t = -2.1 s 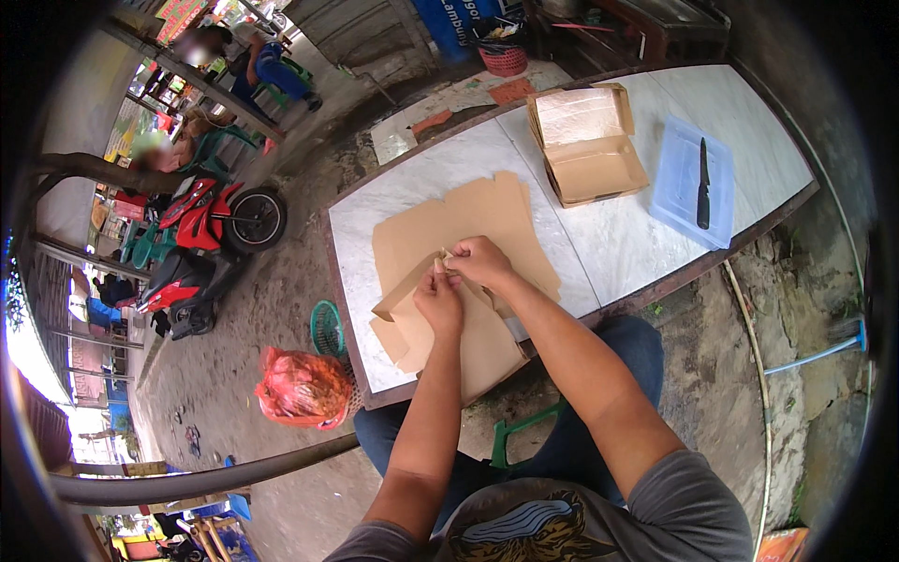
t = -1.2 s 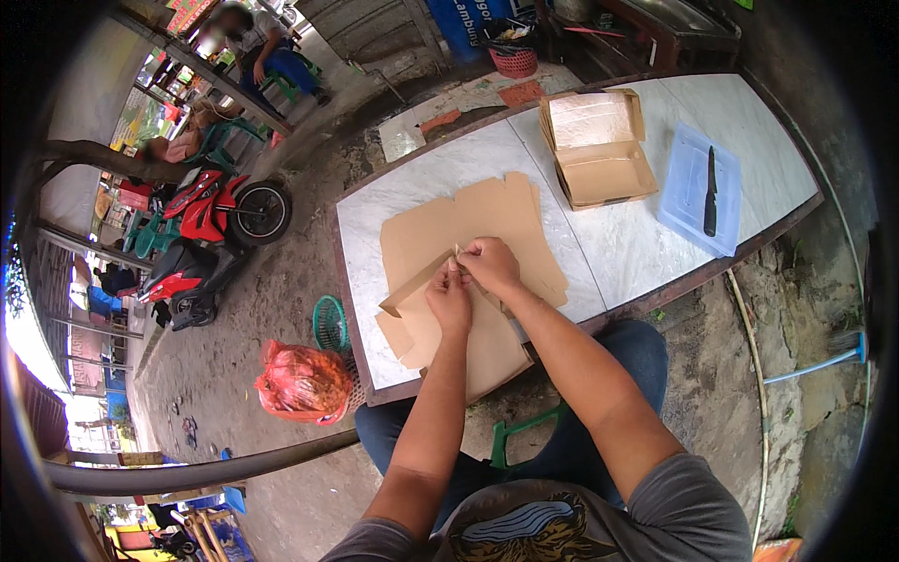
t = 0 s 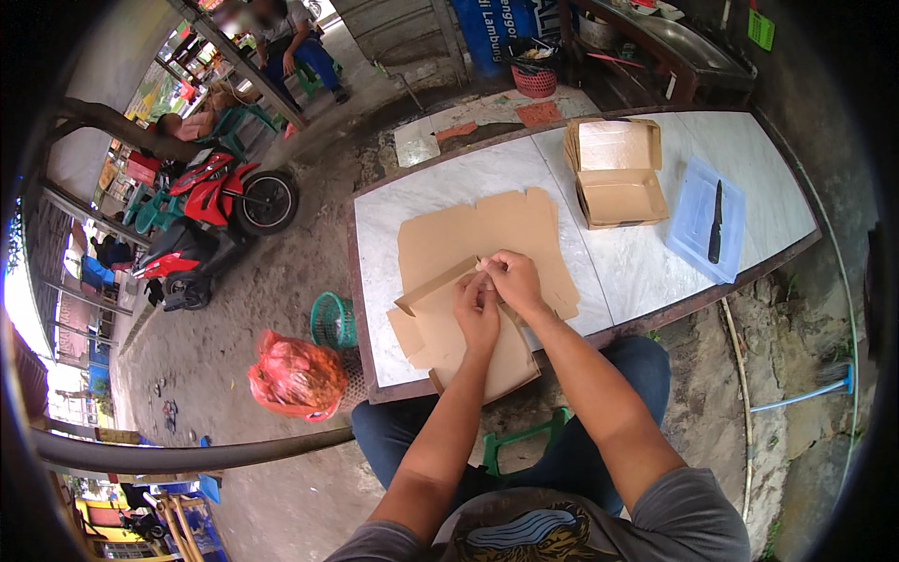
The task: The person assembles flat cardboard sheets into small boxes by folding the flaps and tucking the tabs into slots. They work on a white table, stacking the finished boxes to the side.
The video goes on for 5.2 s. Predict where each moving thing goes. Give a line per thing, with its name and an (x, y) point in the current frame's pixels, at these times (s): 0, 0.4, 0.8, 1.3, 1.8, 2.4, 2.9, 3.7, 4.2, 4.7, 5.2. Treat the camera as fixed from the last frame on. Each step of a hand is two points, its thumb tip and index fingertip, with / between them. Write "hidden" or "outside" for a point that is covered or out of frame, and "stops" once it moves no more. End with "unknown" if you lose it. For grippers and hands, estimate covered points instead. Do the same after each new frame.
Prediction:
partly folded brown cardboard box: (466, 329) (466, 330) (489, 311) (494, 307) (490, 316) (491, 319) (494, 320) (495, 326) stops
left hand: (489, 284)/(484, 273) (493, 288)/(487, 269) (485, 299)/(481, 287) (422, 276)/(416, 276) (417, 299)/(409, 294) (419, 296)/(429, 304) (429, 296)/(439, 300) (431, 301)/(441, 303) (435, 305)/(441, 307) (432, 307)/(435, 311) (426, 313)/(438, 319)
right hand: (485, 262)/(485, 267) (488, 264)/(491, 265) (517, 243)/(523, 246) (440, 297)/(452, 290) (443, 313)/(448, 299) (436, 300)/(440, 302) (441, 296)/(442, 300) (444, 298)/(445, 300) (446, 300)/(446, 302) (441, 307)/(442, 306) (441, 311)/(442, 308)

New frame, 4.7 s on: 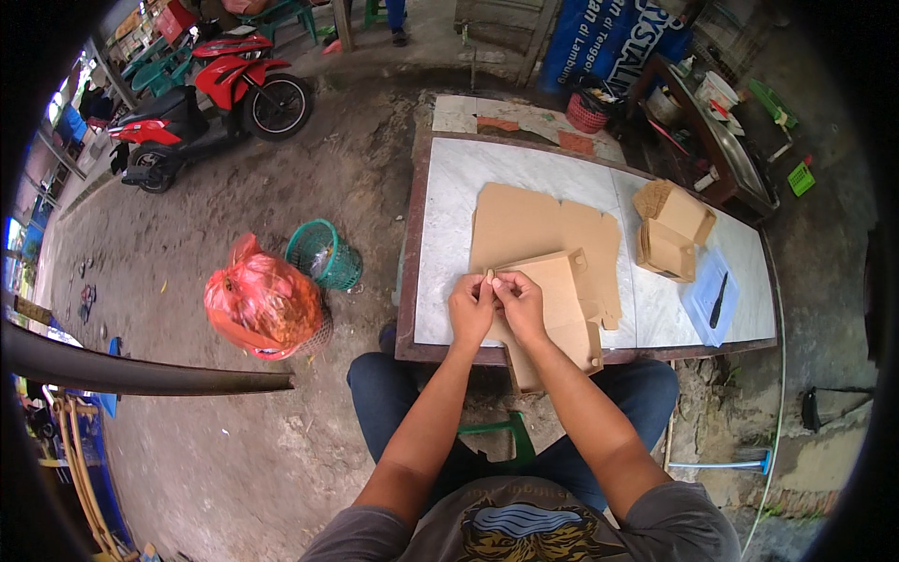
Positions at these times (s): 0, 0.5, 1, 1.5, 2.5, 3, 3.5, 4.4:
partly folded brown cardboard box: (545, 319) (542, 318) (540, 320) (531, 320) (525, 313) (530, 305) (546, 300) (565, 278)
left hand: (489, 277)/(486, 281) (483, 279)/(487, 290) (479, 277)/(484, 285) (483, 282)/(474, 268) (540, 305)/(539, 297) (527, 269)/(518, 237) (530, 269)/(525, 249) (515, 289)/(510, 290)
right hand: (495, 280)/(493, 279) (494, 284)/(491, 280) (493, 280)/(489, 284) (517, 285)/(521, 275) (570, 301)/(572, 297) (572, 298)/(572, 299) (569, 281)/(567, 277) (518, 280)/(520, 275)

